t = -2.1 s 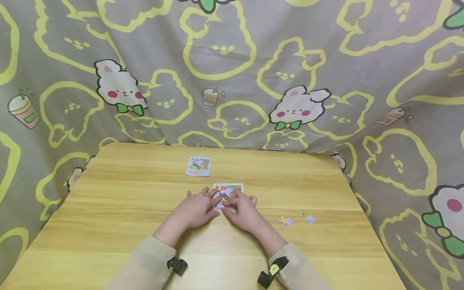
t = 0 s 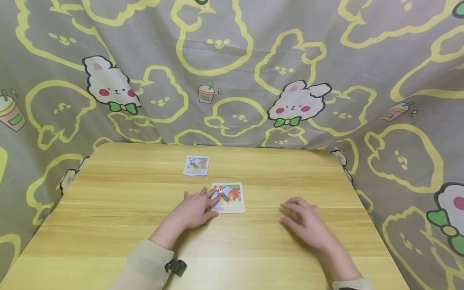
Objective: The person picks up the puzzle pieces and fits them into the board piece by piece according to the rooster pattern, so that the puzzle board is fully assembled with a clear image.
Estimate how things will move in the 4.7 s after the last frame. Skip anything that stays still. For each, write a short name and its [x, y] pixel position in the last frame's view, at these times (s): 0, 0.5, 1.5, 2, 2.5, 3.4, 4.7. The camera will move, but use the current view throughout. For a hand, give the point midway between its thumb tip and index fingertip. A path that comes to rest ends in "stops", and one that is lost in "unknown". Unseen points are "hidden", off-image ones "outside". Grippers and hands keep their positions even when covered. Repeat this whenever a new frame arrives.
yellow and lavender puzzle piece: [286, 220] [286, 220] [284, 220] [282, 218] [280, 210] [269, 211] [231, 204]
right hand: [282, 215] [290, 221] [286, 222] [287, 219] [284, 211] [265, 213] [230, 206]

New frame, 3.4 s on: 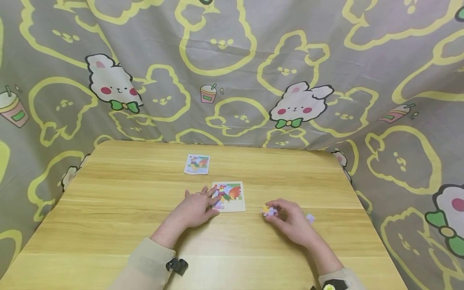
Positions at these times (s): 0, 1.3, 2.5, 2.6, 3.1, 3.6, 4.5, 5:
yellow and lavender puzzle piece: [270, 212] [232, 204] stops
right hand: [266, 214] [231, 207] [226, 205] [226, 206] [226, 206] [230, 206] stops

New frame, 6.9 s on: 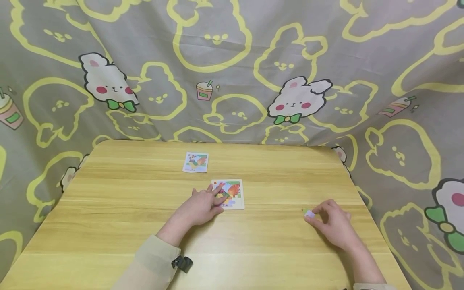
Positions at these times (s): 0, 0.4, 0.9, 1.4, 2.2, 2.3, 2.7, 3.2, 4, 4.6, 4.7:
green and lavender puzzle piece: [309, 214] [304, 213] [303, 214] [298, 211] [284, 205] [282, 205] [270, 206] [263, 204] [248, 205] [237, 200] [237, 201]
right hand: [311, 217] [307, 217] [306, 218] [301, 212] [284, 208] [281, 208] [269, 211] [260, 206] [245, 210] [234, 203] [234, 203]

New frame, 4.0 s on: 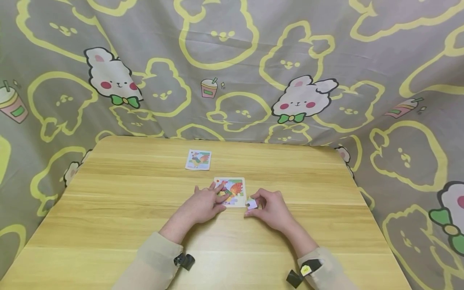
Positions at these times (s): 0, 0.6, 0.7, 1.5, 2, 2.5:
green and lavender puzzle piece: [251, 204] [240, 199] stops
right hand: [248, 208] [237, 201] stops

